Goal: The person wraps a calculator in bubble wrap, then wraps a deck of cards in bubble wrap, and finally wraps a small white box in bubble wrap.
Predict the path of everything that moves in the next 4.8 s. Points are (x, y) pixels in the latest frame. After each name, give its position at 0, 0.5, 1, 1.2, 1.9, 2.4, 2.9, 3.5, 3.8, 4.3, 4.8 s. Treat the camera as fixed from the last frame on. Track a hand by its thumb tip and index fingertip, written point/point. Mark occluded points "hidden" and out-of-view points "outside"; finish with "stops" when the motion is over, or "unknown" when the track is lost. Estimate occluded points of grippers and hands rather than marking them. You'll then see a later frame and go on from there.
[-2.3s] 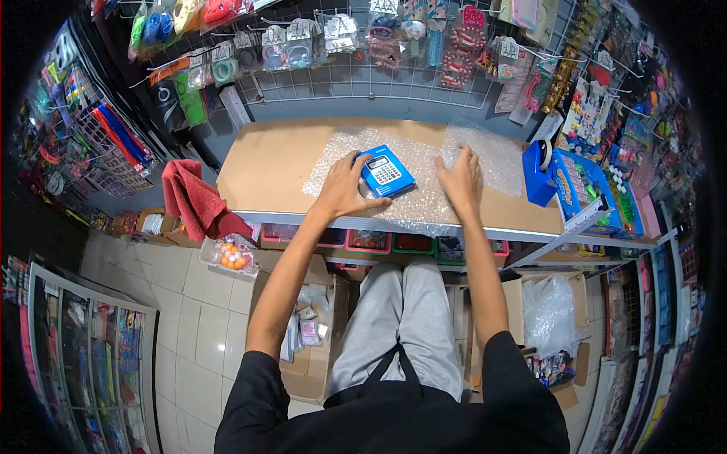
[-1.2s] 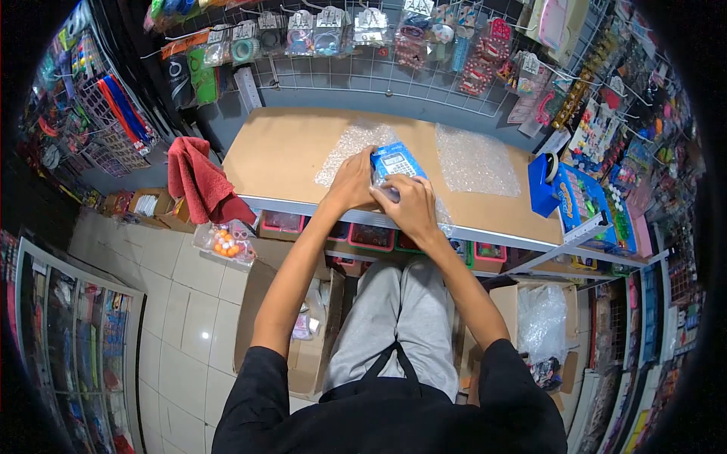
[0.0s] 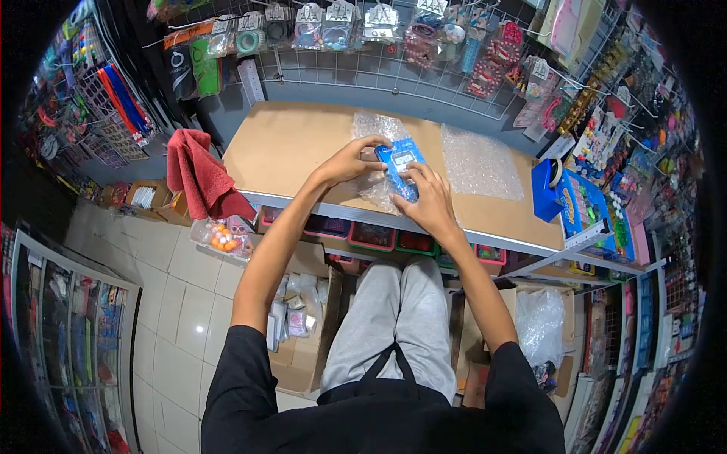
blue calculator box: (403, 167) (408, 165) (421, 166) (420, 166) (421, 169) (423, 175) (420, 173) (412, 177) (410, 181) (405, 175) (414, 187)
bubble wrap sheet: (389, 166) (390, 166) (399, 171) (398, 173) (405, 170) (413, 173) (414, 172) (406, 175) (409, 180) (407, 177) (415, 186)
left hand: (386, 168)/(392, 147) (397, 148)/(395, 142) (374, 220)/(380, 190) (365, 221)/(371, 206) (378, 197)/(386, 187) (403, 162)/(402, 153) (405, 151)/(403, 145) (407, 153)/(400, 150) (401, 136)/(392, 127) (392, 180)/(383, 174) (418, 188)/(411, 174)
right hand: (397, 197)/(405, 177) (405, 190)/(412, 170) (434, 193)/(430, 175) (436, 193)/(433, 177) (429, 199)/(430, 181) (429, 199)/(434, 185) (431, 190)/(435, 183) (403, 163)/(409, 153) (404, 167)/(412, 162) (407, 155)/(413, 151) (428, 154)/(432, 153)

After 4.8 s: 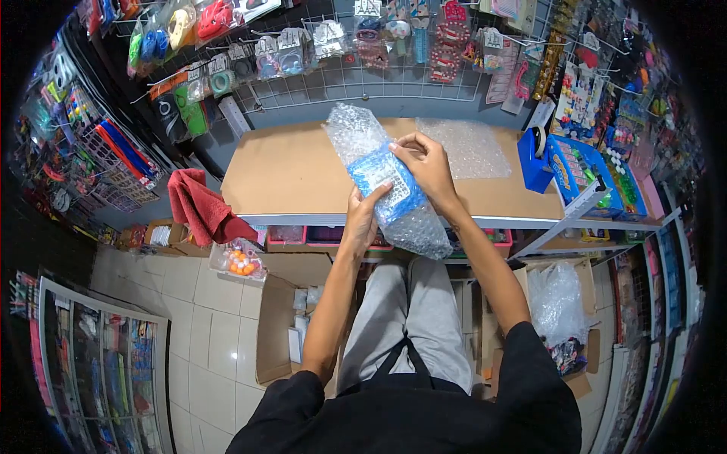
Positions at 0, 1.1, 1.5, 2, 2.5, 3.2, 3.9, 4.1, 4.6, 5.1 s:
blue calculator box: (385, 184) (388, 199) (373, 180) (374, 184) (375, 181) (376, 182) (377, 186) (383, 200) (387, 219) (393, 227)
bubble wrap sheet: (386, 183) (386, 197) (373, 180) (374, 181) (375, 179) (375, 179) (375, 182) (380, 195) (380, 209) (383, 214)
piece of clear tape: hidden hidden hidden hidden hidden hidden (528, 182) (476, 178) (418, 178) (404, 189)
left hand: (387, 184)/(382, 172) (386, 181)/(387, 175) (372, 164)/(372, 160) (374, 165)/(373, 162) (375, 164)/(374, 161) (376, 166)/(376, 164) (375, 171)/(375, 166) (381, 183)/(380, 179) (382, 201)/(378, 196) (389, 212)/(382, 204)
right hand: (391, 150)/(397, 148) (405, 161)/(398, 163) (503, 139)/(505, 137) (548, 158)/(547, 166) (548, 158)/(549, 164) (546, 173)/(546, 178) (527, 181)/(529, 181) (479, 178)/(481, 168) (425, 181)/(421, 175) (408, 190)/(409, 182)

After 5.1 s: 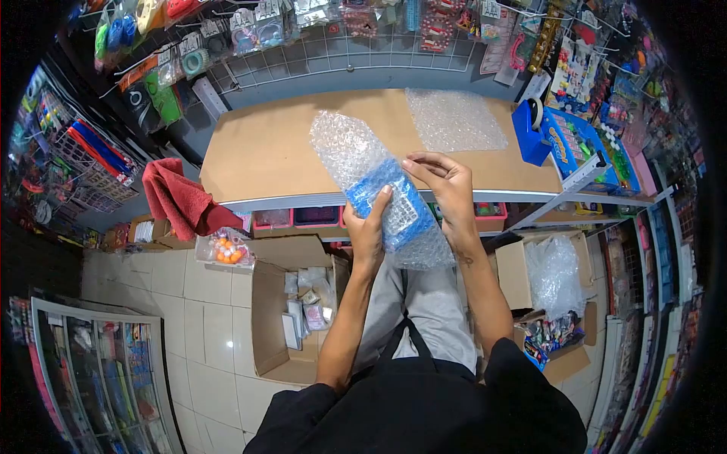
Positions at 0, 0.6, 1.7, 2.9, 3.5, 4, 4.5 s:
blue calculator box: (391, 205) (393, 208) (397, 212) (400, 219) stops
piece of clear tape: (403, 163) (405, 168) (427, 169) (414, 179) (412, 184) hidden hidden
left hand: (387, 189)/(378, 181) (389, 194)/(381, 185) (393, 198)/(383, 189) (410, 214)/(391, 197) (412, 217)/(393, 200) stops
right hand: (408, 164)/(408, 156) (407, 170)/(407, 165) (431, 172)/(425, 166) (419, 181)/(415, 176) (419, 185)/(409, 181) (418, 192)/(401, 195) (412, 199)/(412, 193)

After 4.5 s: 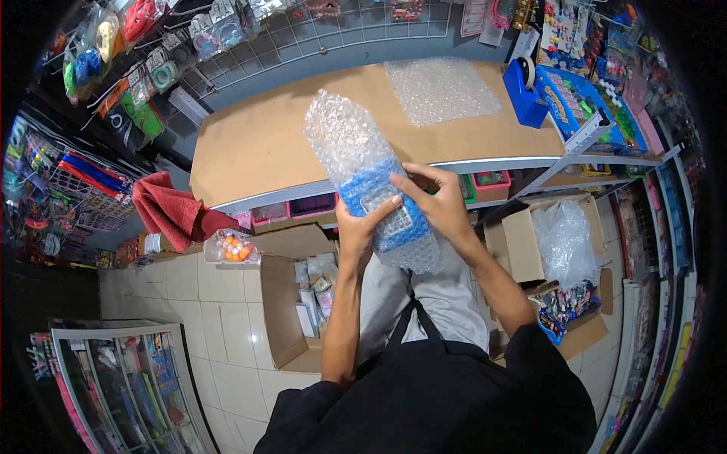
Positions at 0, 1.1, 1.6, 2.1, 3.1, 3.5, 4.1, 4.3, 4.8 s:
blue calculator box: (384, 207) (354, 155) (354, 155) (354, 155) (354, 152) stops
bubble wrap sheet: (371, 184) (357, 167) (356, 165) (350, 148) (350, 145) (349, 144) (348, 142) (349, 141) (354, 135)
left hand: (399, 200)/(383, 181) (332, 217)/(323, 189) (336, 203)/(339, 189) (343, 198)/(345, 186) (353, 169)/(345, 163) (355, 168)/(349, 159) (364, 176)/(362, 156) (364, 178)/(369, 157) (344, 182)/(364, 161)
right hand: (395, 179)/(397, 173) (399, 214)/(380, 197) (394, 205)/(373, 194) (392, 186)/(377, 172) (385, 150)/(384, 146) (373, 144)/(375, 141) (376, 140)/(381, 126) (375, 141)/(381, 129) (373, 145)/(382, 132)

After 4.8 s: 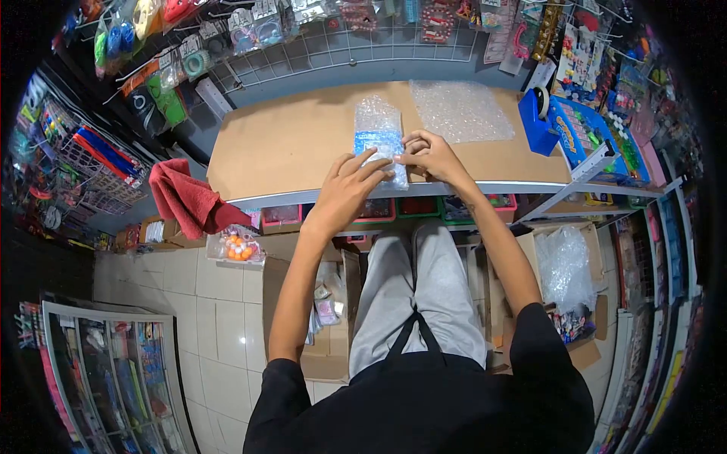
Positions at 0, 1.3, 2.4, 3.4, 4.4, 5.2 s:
blue calculator box: (379, 158) (366, 155) (367, 143) stops
bubble wrap sheet: (379, 146) (387, 170) (379, 166) (367, 146) stops
left hand: (366, 190)/(388, 172) (335, 172)/(350, 158) (353, 177)/(357, 155) (366, 177)/(357, 163) (363, 152)/(355, 147) (358, 151)/(355, 128)
right hand: (396, 158)/(405, 147) (395, 138)/(395, 108) (422, 195)/(404, 177) (398, 167)/(392, 155) (383, 135)/(385, 136) (373, 131)/(383, 136)

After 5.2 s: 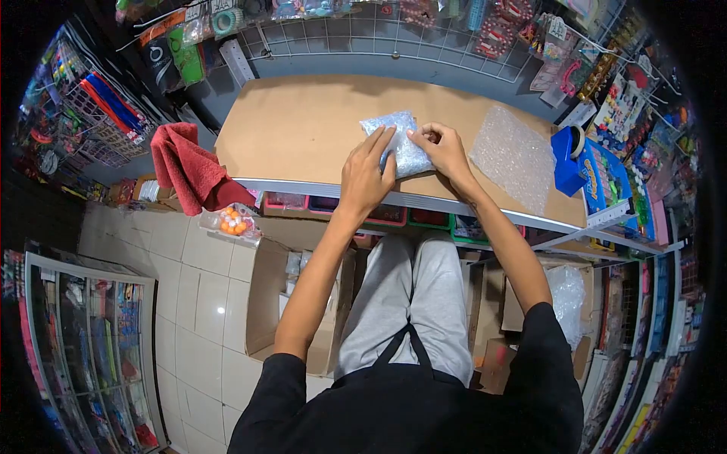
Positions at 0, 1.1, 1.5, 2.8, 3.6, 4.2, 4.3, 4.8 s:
blue calculator box: (396, 145) (395, 154) (405, 159) hidden (407, 159) (404, 165) stops
bubble wrap sheet: (396, 144) (395, 154) (405, 159) hidden (407, 159) (404, 165) stops
piece of clear tape: hidden hidden hidden hidden (574, 190) (473, 147) (457, 139) (419, 138)
left hand: (391, 153)/(392, 128) (408, 167)/(393, 141) (404, 170)/(403, 144) unknown
right hand: (408, 134)/(416, 141) (408, 151)/(433, 154) (429, 147)/(442, 150) (580, 175)/(581, 184) (575, 187)/(575, 192) (477, 149)/(477, 140) (460, 144)/(462, 133) (422, 139)/(418, 141)

